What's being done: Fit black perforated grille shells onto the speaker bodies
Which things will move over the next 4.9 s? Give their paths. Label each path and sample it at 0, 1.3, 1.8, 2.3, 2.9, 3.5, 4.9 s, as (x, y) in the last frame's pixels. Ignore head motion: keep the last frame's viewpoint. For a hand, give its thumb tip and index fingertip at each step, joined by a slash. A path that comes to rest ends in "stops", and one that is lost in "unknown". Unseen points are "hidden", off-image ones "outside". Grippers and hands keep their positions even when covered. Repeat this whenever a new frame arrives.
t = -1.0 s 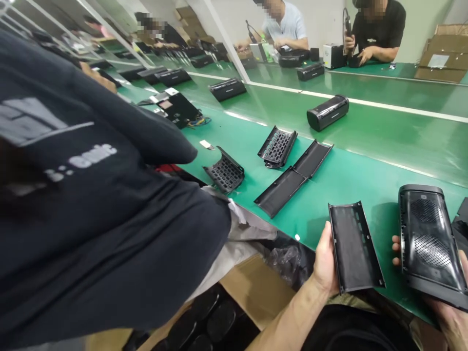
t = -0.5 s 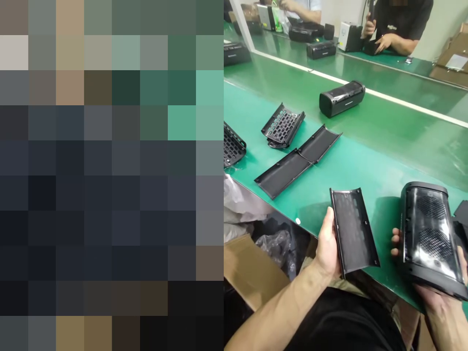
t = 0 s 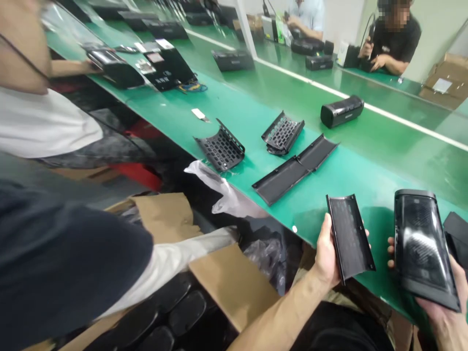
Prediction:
black speaker body: (424, 249) (388, 219) (387, 211) (385, 202) (387, 224) (404, 245) (398, 236)
black perforated grille shell: (350, 237) (375, 226) (384, 211) (393, 192) (400, 221) (401, 265) (399, 234)
left hand: (328, 215)/(363, 226) (349, 204)/(390, 201) unknown
right hand: (446, 254)/(412, 239) (385, 222)/(395, 184) (385, 243)/(415, 192) (390, 242)/(429, 219) (424, 256)/(407, 227) (435, 249)/(423, 218) (433, 237)/(414, 217)

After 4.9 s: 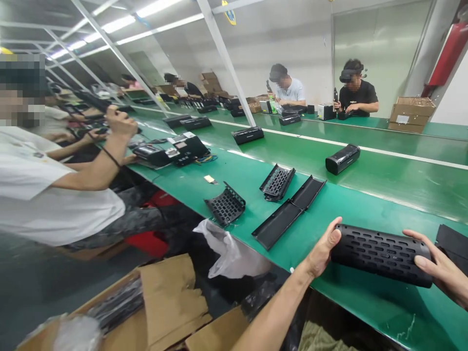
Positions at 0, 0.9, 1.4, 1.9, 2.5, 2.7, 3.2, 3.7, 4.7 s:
black speaker body: (380, 255) (377, 238) (433, 175) stops
black perforated grille shell: (380, 253) (380, 238) (434, 170) stops
black perforated grille shell: (308, 193) (308, 193) (308, 193) (311, 196) (347, 255) (352, 266) (362, 272) stops
left hand: (343, 234)/(343, 219) (343, 244)/(341, 209) (304, 188)/(304, 190) (314, 180)/(311, 177) (337, 224)/(339, 236) (347, 260)/(344, 262) (351, 273)/(353, 272) (353, 272)/(354, 273) (358, 268)/(350, 273)

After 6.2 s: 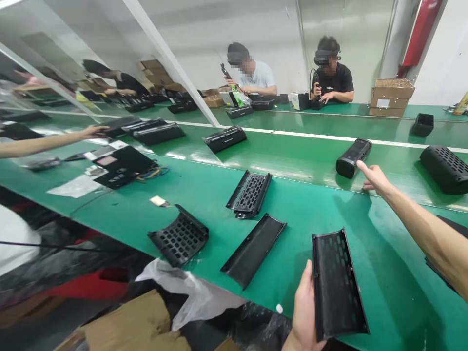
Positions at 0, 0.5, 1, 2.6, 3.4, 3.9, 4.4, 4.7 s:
black speaker body: (353, 158) (375, 147) (409, 270) (346, 253) (324, 304) (391, 235) (364, 266) (369, 274)
black perforated grille shell: (338, 283) (314, 293) (333, 293) (339, 280) hidden hidden (369, 304) (378, 317)
left hand: (316, 259)/(346, 263) (292, 272)/(327, 276) (301, 280)/(343, 270) (319, 285)/(345, 236) outside/(316, 273) (347, 292)/(341, 231) (355, 321)/(327, 235) (333, 314)/(317, 241)

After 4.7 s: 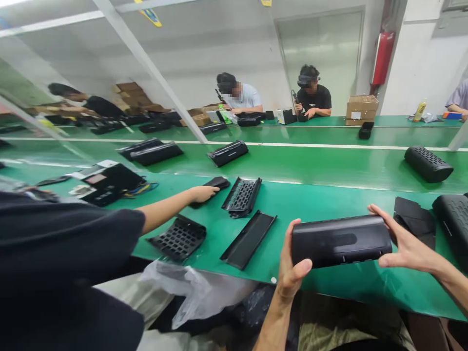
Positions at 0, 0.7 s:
black perforated grille shell: (342, 260) (348, 250)
left hand: (309, 260)/(299, 220) (313, 241)/(316, 221)
right hand: (375, 259)/(369, 208) (378, 245)/(371, 222)

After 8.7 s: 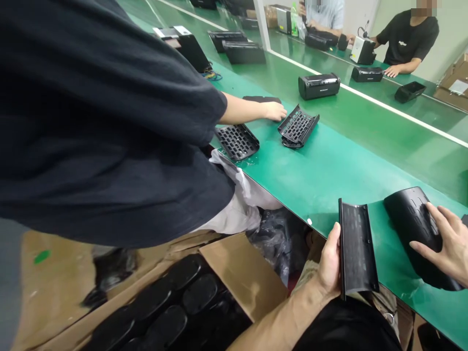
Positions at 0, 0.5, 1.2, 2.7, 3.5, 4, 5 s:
black speaker body: (420, 234) (420, 234) (420, 234) (400, 238) (395, 223) (396, 206) (399, 230)
black perforated grille shell: (358, 248) (366, 254) (366, 258) (371, 239) (380, 233) (384, 238) (394, 249)
left hand: (339, 220)/(368, 237) (347, 233)/(381, 229) (349, 234)/(384, 234) (358, 216)/(400, 207) (363, 205)/(392, 202) (375, 205)/(377, 177) (379, 233)/(364, 188)
right hand: (413, 235)/(428, 206) (371, 241)/(370, 224) (368, 245)/(367, 228) (394, 226)/(402, 183) (385, 219)/(396, 179) (395, 246)/(416, 204) (429, 257)/(434, 216)

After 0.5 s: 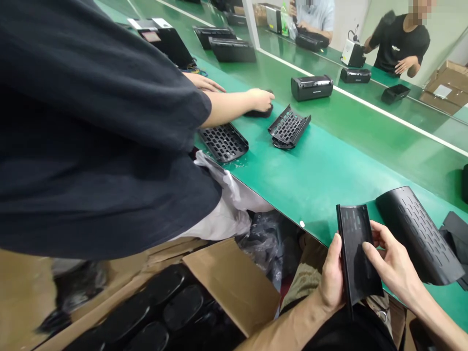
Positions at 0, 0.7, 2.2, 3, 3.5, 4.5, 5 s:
black speaker body: (420, 234) (420, 234) (391, 236) (386, 222) (387, 205) (392, 229) (389, 228)
black perforated grille shell: (359, 253) (359, 258) (363, 238) (372, 232) (377, 237) (386, 248) (384, 235)
left hand: (341, 234)/(374, 229) (342, 235)/(376, 233) (351, 216)/(391, 206) (356, 206)/(383, 201) (367, 205)/(368, 178) (372, 232)/(356, 188) (366, 197)/(360, 186)
right hand: (364, 241)/(363, 224) (361, 245)/(360, 228) (386, 225)/(392, 182) (377, 219)/(386, 179) (387, 244)/(405, 203) (419, 253)/(422, 214) (418, 227)/(403, 216)

